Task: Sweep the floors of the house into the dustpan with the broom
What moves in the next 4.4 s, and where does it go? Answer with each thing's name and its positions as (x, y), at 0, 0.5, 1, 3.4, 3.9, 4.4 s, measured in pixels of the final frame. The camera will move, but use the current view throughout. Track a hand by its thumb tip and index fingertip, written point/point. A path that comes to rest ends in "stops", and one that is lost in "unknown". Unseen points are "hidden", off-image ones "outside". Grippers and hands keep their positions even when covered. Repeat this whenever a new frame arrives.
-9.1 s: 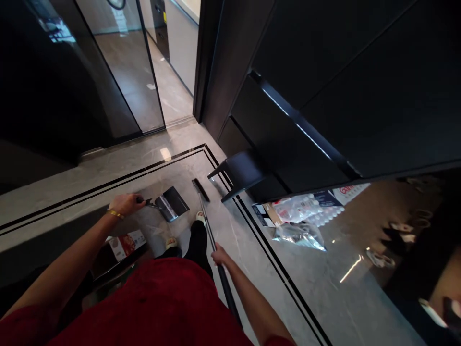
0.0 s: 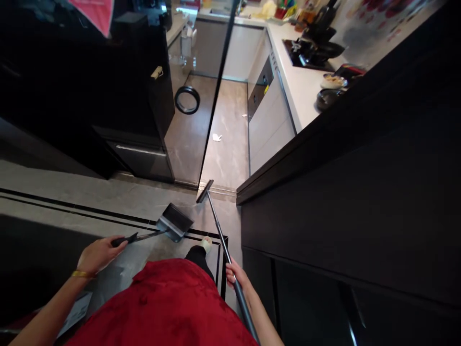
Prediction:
long-handled dark broom: (224, 245) (240, 199) (247, 191) (267, 119) (235, 126) (244, 110)
long-handled grey dustpan: (174, 223) (223, 196) (235, 166) hidden (212, 79) (201, 82)
left hand: (124, 241)/(122, 238) (190, 203)/(186, 203) (210, 171)/(206, 172) unknown
right hand: (225, 262)/(223, 253) (239, 205)/(236, 203) (244, 194)/(242, 192) (272, 118)/(268, 121) (242, 123)/(237, 128) (244, 111)/(244, 112)

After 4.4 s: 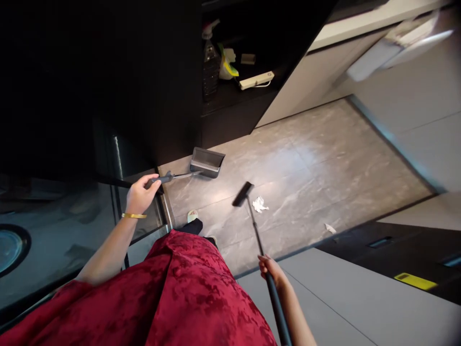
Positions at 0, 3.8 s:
long-handled grey dustpan: (206, 163) (355, 117)
left hand: (158, 182)/(156, 176) (345, 85)/(335, 86)

